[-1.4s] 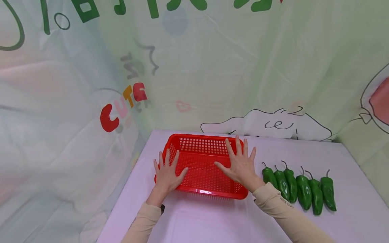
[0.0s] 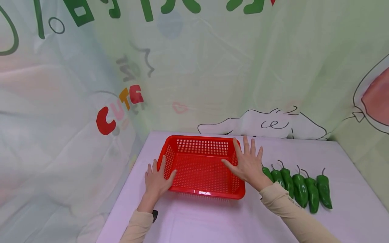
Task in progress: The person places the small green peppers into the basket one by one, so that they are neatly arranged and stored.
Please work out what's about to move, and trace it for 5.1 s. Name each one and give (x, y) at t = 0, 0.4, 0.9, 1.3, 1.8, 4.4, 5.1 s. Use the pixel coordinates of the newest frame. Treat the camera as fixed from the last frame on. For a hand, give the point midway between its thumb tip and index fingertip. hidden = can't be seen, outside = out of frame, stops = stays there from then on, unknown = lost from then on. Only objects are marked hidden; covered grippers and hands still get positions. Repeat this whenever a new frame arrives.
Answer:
right hand: (238, 150) (244, 149) (256, 148) (268, 150) (280, 153) (337, 182) (334, 182)

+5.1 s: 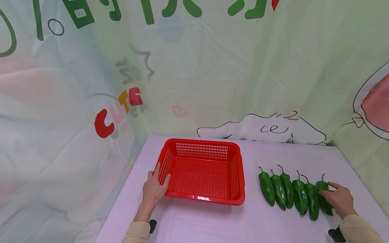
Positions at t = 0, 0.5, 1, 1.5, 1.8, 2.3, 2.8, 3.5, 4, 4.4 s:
small green pepper: (324, 197) (325, 197) (329, 195) (323, 190) (316, 186) (298, 181) (283, 176) (261, 169) (238, 161) (227, 160)
right hand: (334, 188) (335, 188) (339, 185) (335, 178) (328, 173) (310, 167) (295, 163) (272, 157) (250, 150) (239, 149)

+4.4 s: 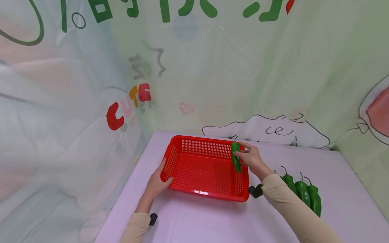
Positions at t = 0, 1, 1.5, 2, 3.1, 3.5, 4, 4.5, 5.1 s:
small green pepper: (236, 157) (214, 160) (201, 162) (186, 161) (179, 168) stops
right hand: (245, 148) (222, 151) (208, 153) (194, 153) (188, 160) (187, 161) (188, 160) (190, 153) (198, 151)

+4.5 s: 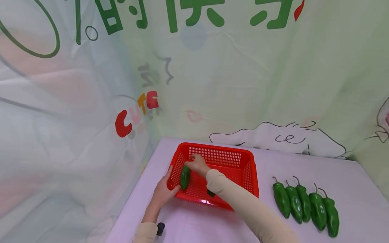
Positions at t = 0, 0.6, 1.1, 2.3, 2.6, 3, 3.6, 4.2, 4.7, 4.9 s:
right hand: (197, 160) (205, 158) (214, 161) (237, 161) (245, 163) (254, 163) (273, 167) (297, 172) (317, 179) (326, 181)

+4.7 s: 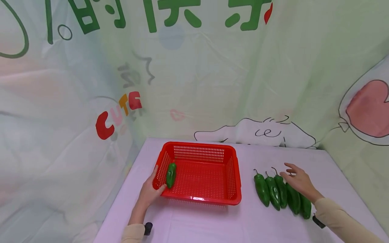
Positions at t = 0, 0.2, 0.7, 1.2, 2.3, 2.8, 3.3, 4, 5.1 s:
small green pepper: (305, 205) (305, 205) (305, 205) (305, 205) (305, 205) (302, 201) (301, 192) (287, 182) (235, 162)
right hand: (291, 168) (299, 169) (312, 169) (326, 178) (307, 179) (310, 181) (311, 171) (295, 158) (244, 143)

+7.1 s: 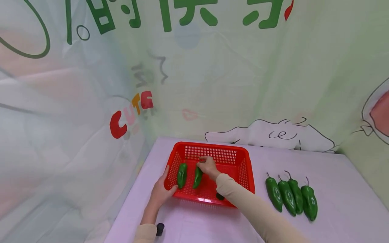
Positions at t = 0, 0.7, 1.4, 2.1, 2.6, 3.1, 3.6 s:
small green pepper: (198, 175) (196, 179) (190, 179) stops
right hand: (208, 161) (204, 163) (201, 164) (204, 160) (209, 156) (211, 156) (218, 154)

